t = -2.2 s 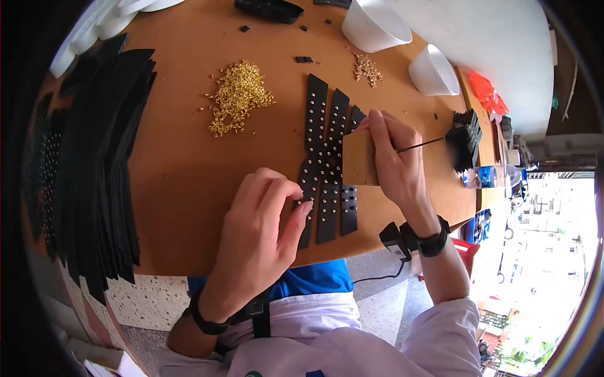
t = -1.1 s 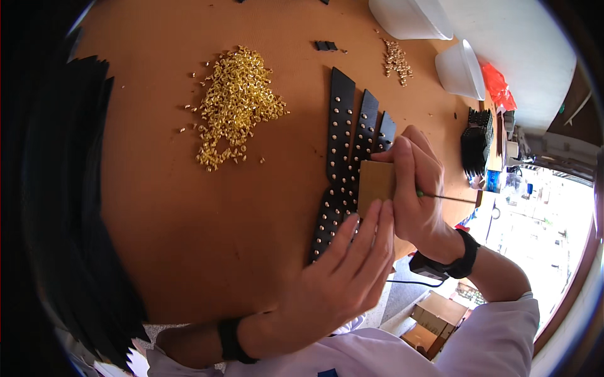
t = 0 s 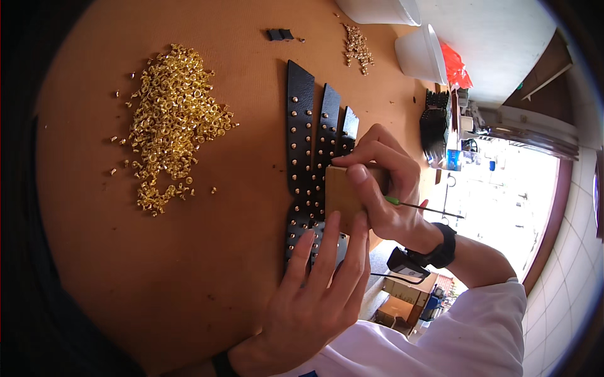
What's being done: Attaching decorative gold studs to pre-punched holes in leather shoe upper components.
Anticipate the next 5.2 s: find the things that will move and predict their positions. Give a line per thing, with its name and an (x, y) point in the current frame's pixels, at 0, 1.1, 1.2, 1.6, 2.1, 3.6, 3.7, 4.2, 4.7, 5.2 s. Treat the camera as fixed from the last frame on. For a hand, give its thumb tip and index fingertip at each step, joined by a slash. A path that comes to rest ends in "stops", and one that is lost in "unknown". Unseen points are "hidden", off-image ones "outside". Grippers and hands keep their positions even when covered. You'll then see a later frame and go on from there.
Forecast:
wooden block: (347, 196) (347, 196) (347, 195) (345, 194) (346, 196) (348, 232) (345, 232) (340, 228) (342, 228) (389, 217)
green-handled awl: (397, 202) (396, 203) (396, 203) (398, 202) (401, 202) (396, 234) (394, 237) (391, 238) (389, 236) (426, 217)
left hand: (345, 266)/(353, 234) (346, 265)/(351, 235) (346, 265)/(351, 235) (344, 267)/(350, 239) (353, 267)/(356, 241) (325, 299)/(331, 286) (326, 299)/(332, 284) (341, 296)/(351, 274) (339, 288)/(347, 267) (313, 280)/(312, 254)
right hand: (338, 174)/(342, 167) (336, 184)/(350, 167) (341, 180)/(356, 165) (344, 178)/(361, 172) (348, 178)/(365, 175) (350, 209)/(361, 206) (347, 209)/(360, 208) (348, 209)/(364, 212) (347, 204)/(364, 209) (398, 187)/(406, 198)

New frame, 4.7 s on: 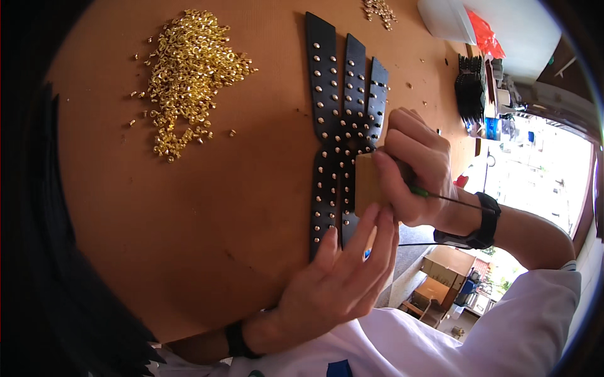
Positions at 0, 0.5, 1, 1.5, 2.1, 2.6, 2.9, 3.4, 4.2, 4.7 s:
wooden block: (375, 184) (426, 177) (414, 180) (414, 180) (415, 180) (416, 181) (416, 181) (417, 181) (409, 175) (406, 170)
green-handled awl: (425, 193) (465, 178) (448, 184) (447, 184) (447, 186) (447, 185) (446, 185) (449, 186) (426, 173) (425, 161)
left hand: (372, 253)/(381, 230) (343, 243)/(342, 212) (364, 241)/(353, 199) (351, 242)/(349, 200) (355, 203)/(361, 201) (353, 206)/(363, 200) (357, 194)/(360, 179) (356, 199)/(352, 172) (351, 191)/(348, 165) (345, 178)/(347, 152)
right hand: (378, 158)/(397, 163) (433, 144)/(443, 157) (419, 154)/(431, 163) (417, 154)/(430, 162) (425, 158)/(431, 162) (425, 160)/(429, 162) (425, 159)/(429, 161) (427, 161)/(431, 162) (409, 151)/(417, 156) (412, 142)/(415, 145)

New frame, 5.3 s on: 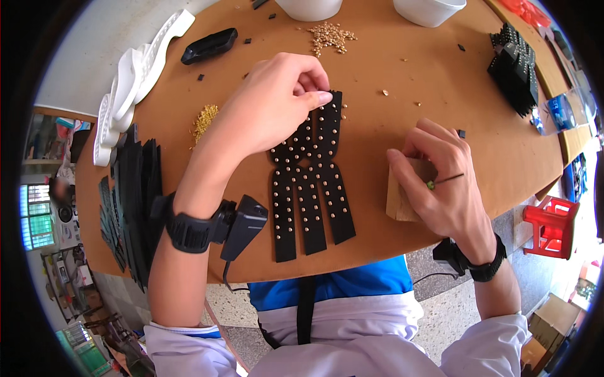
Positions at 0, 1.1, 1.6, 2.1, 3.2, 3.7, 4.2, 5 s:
left hand: (329, 95)/(318, 93) (321, 134)/(314, 126) (320, 132)/(312, 125) (320, 132)/(310, 126) (318, 123)/(305, 116) (317, 116)/(304, 109) (316, 107)/(299, 102) (321, 107)/(302, 106)

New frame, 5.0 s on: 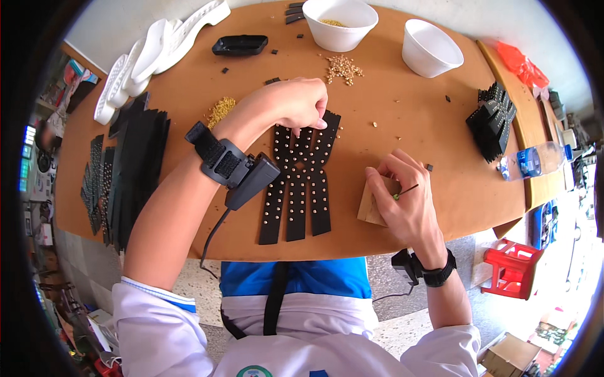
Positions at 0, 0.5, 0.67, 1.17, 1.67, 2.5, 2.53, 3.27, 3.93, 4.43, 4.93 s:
green-handled awl: (397, 196) (408, 192) (412, 191) (412, 194) (410, 197) stops
left hand: (322, 124)/(306, 119) (321, 113)/(310, 113) (329, 120)/(321, 115) (332, 118)/(320, 116) (329, 127)/(315, 115) (333, 117)/(315, 103) (333, 117)/(314, 103) (344, 127)/(333, 121) (342, 119)/(333, 114) (338, 125)/(326, 117) (336, 127)/(323, 110)
right hand: (371, 174)/(384, 182) (376, 171)/(391, 180) stops

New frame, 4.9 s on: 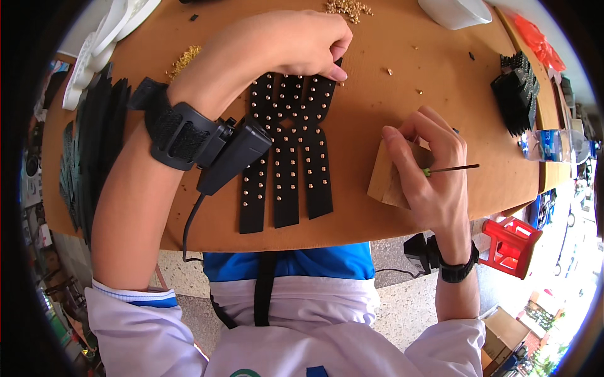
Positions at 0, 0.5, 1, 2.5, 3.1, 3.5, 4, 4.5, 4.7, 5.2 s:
left hand: (333, 78)/(317, 57) (342, 90)/(329, 79) (333, 84)/(321, 75) (332, 84)/(317, 77) (329, 85)/(316, 75) (332, 86)/(317, 75) (337, 88)/(318, 74) (334, 90)/(317, 76) (334, 88)/(314, 71) (334, 89)/(313, 71)

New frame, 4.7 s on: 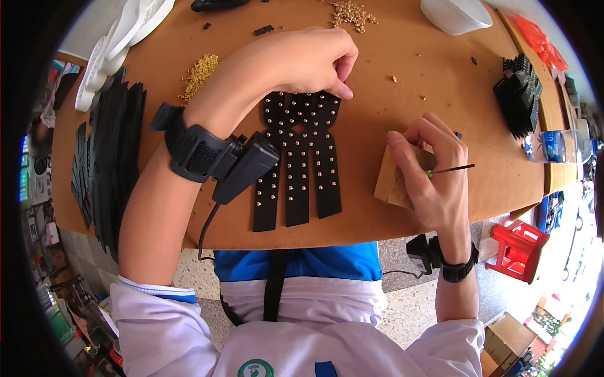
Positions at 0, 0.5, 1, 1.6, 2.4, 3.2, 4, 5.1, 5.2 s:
black studded leather shoe upper: (298, 128) (298, 128) (298, 128) (298, 128) (298, 128) (298, 128) (298, 128) (54, 210) (75, 181)
wooden block: (396, 177) (396, 178) (396, 179) (396, 178) (396, 179) (396, 179) (395, 165) (417, 145) (416, 145)
green-handled awl: (430, 173) (431, 175) (431, 176) (431, 175) (431, 175) (430, 174) (420, 148) (446, 120) (446, 119)
left hand: (343, 93)/(324, 77) (343, 94)/(323, 77) (336, 88)/(332, 84) (335, 85)/(327, 79) (339, 87)/(328, 79) (342, 83)/(327, 68) (295, 56)/(265, 65) (54, 209)/(54, 202) (73, 178)/(73, 173)

